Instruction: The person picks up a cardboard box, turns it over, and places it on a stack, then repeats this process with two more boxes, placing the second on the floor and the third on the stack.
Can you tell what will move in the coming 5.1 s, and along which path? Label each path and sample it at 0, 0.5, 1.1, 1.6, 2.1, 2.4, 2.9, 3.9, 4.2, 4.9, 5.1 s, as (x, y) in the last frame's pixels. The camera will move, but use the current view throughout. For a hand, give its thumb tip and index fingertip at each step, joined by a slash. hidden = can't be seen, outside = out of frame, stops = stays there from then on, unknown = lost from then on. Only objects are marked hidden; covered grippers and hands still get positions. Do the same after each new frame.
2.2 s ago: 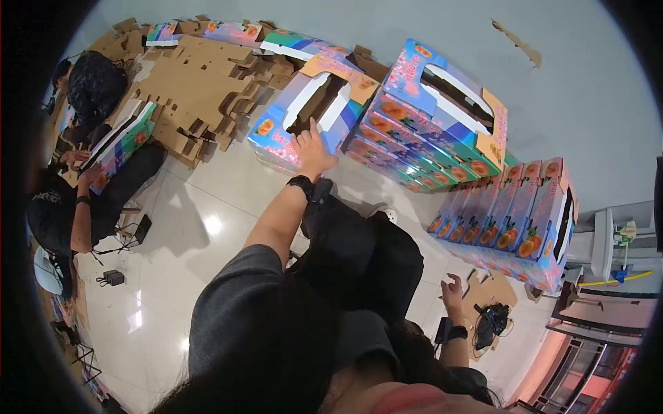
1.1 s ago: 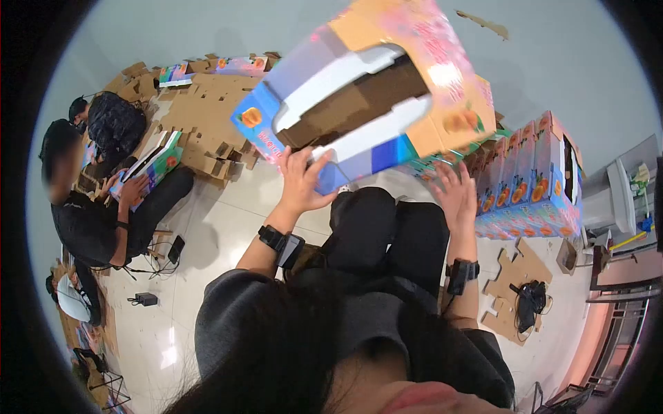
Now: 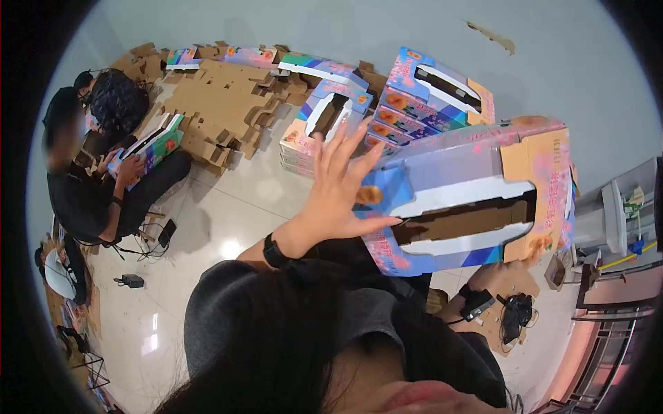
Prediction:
colorful peach-print cardboard box: (468, 202) (466, 213) (416, 133) (341, 114) (420, 116) (457, 151) (463, 198) (424, 171) (424, 167) (435, 146) (432, 146)
left hand: (393, 219)/(386, 146) (368, 251)/(380, 160) (336, 187)/(329, 139) (235, 160)/(254, 149) (355, 178)/(350, 147) (384, 211)/(355, 141) (362, 238)/(377, 173) (332, 183)/(317, 147) (336, 207)/(331, 164) (303, 190)/(304, 149) (275, 181)/(286, 145)
right hand: (543, 246)/(539, 223) (548, 244)/(540, 216) (468, 205)/(444, 192) (451, 214)/(423, 192) (486, 226)/(448, 193) (512, 235)/(488, 201) (527, 230)/(519, 203) (478, 221)/(481, 209) (480, 217)/(477, 205) (499, 237)/(502, 213) (500, 247)/(505, 221)

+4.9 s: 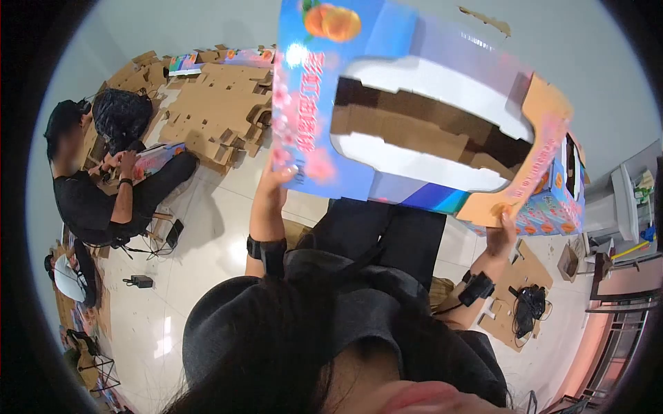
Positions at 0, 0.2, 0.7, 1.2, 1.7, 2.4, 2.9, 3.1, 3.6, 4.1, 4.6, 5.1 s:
colorful peach-print cardboard box: (420, 116) (414, 113) (422, 132) (446, 84) (449, 58) (443, 62) (447, 67) stops
left hand: (290, 169)/(293, 132) (262, 161)/(274, 129) (288, 153)/(303, 138) (338, 78)/(344, 65) (372, 38)/(379, 28) (389, 45)/(391, 38) (372, 62)/(370, 63) (354, 87)/(354, 87) (314, 124)/(317, 122) (305, 190)/(297, 188) (344, 148)/(337, 138) (347, 132)/(327, 113)
right hand: (503, 216)/(506, 192) (504, 227)/(509, 200) (529, 230)/(531, 216) (561, 190)/(559, 178) (528, 103)/(522, 93) (503, 103)/(501, 102) (497, 117)/(499, 115) (494, 138)/(499, 138) (487, 191)/(491, 186) (504, 223)/(510, 222) (443, 209)/(447, 202) (427, 192)/(433, 181)

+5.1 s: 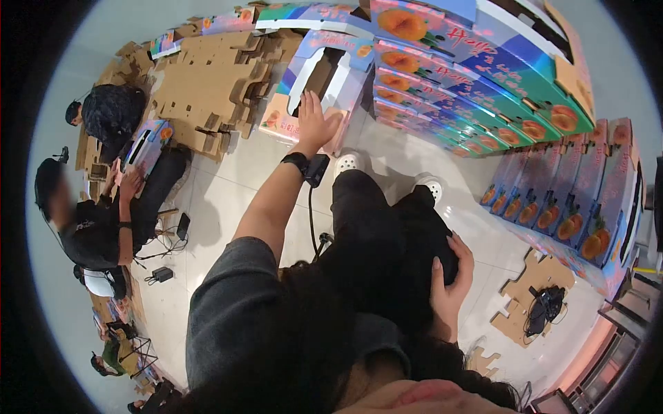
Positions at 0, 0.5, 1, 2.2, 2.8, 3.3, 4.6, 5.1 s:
left hand: (343, 119)/(313, 94) (342, 130)/(324, 94) (337, 118)/(312, 92) (344, 120)/(318, 91) (329, 157)/(313, 157) (342, 156)/(334, 158) (350, 205)/(340, 208) (285, 156)/(289, 145)
right hand: (439, 260)/(452, 242) (441, 252)/(448, 235) (442, 257)/(449, 237) (438, 251)/(447, 234) (438, 251)/(445, 235) (438, 243)/(444, 231) (446, 262)/(452, 248) (442, 266)/(449, 252)

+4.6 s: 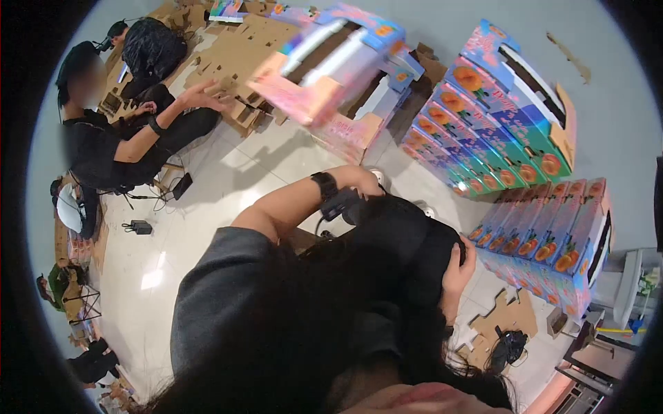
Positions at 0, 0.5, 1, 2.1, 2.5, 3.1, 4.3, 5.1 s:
colorful peach-print cardboard box: (328, 62) (328, 62) (377, 79) (350, 101) (383, 128) (407, 204) (427, 244) (373, 188)
left hand: (381, 197)/(368, 199) (350, 137)/(352, 132) (389, 123)/(367, 89) (322, 132)/(311, 133) (327, 190)/(310, 174) (360, 250)/(346, 231) (282, 263)/(313, 157) (210, 229)/(236, 135)
right hand: (458, 247)/(463, 238) (456, 248)/(461, 239) (458, 241)/(464, 232) (460, 249)/(467, 242) (430, 252)/(461, 216) (467, 250)/(471, 226) (468, 284)/(473, 251) (409, 271)/(427, 228)

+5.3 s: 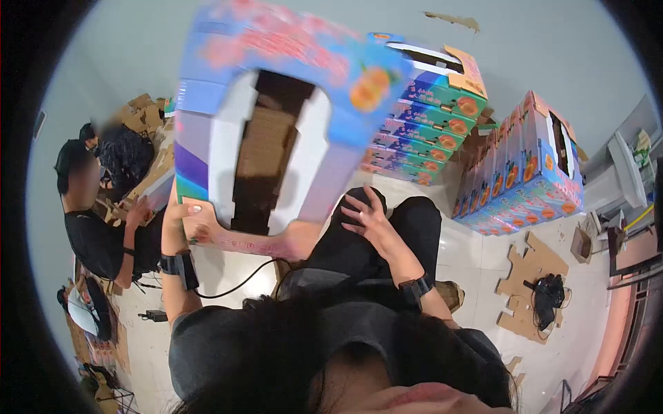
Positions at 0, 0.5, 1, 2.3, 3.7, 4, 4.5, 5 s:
colorful peach-print cardboard box: (280, 129) (350, 108) (441, 129) (481, 295) (465, 277) (468, 275) (466, 266) (466, 266)
left hand: (193, 204)/(196, 168) (309, 174)/(323, 161) (416, 235)/(388, 159) (470, 294)/(476, 291) (473, 292)/(466, 294) (472, 291)/(468, 293) (475, 283)/(477, 277) (439, 238)/(440, 235)
right hand: (364, 212)/(364, 187) (428, 219)/(415, 180) (524, 208)/(497, 199) (484, 325)/(481, 322) (431, 298)/(447, 279) (435, 296)/(448, 276) (448, 282)/(445, 282) (457, 287)/(458, 289)

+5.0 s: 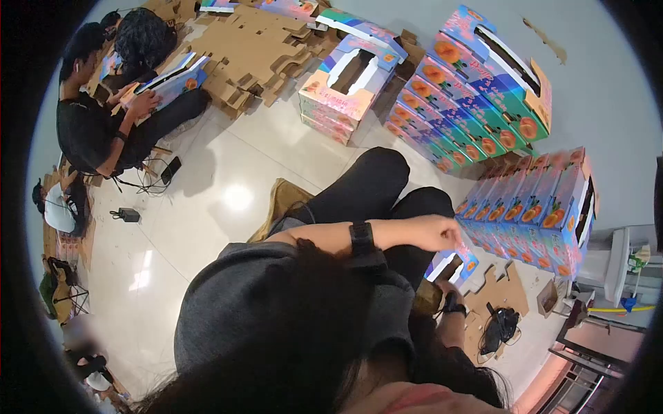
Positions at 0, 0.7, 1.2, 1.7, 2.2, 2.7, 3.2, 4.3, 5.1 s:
colorful peach-print cardboard box: (349, 78) (349, 78) (349, 78) (357, 78) (357, 78) (359, 76) (355, 74) (354, 58) (355, 76)
left hand: (454, 246)/(455, 243) (442, 198)/(444, 184) (398, 97)/(383, 90) (366, 115)/(353, 90) (372, 115)/(361, 89) (368, 118)/(359, 88) (363, 121)/(359, 89) (342, 69)/(338, 64) (360, 111)/(352, 88)
right hand: (434, 285)/(433, 286) (414, 246)/(443, 209) (400, 235)/(443, 197) (409, 232)/(440, 196) (406, 230)/(437, 192) (405, 228)/(438, 191) (403, 226)/(440, 187) (409, 222)/(446, 188) (415, 213)/(443, 183)

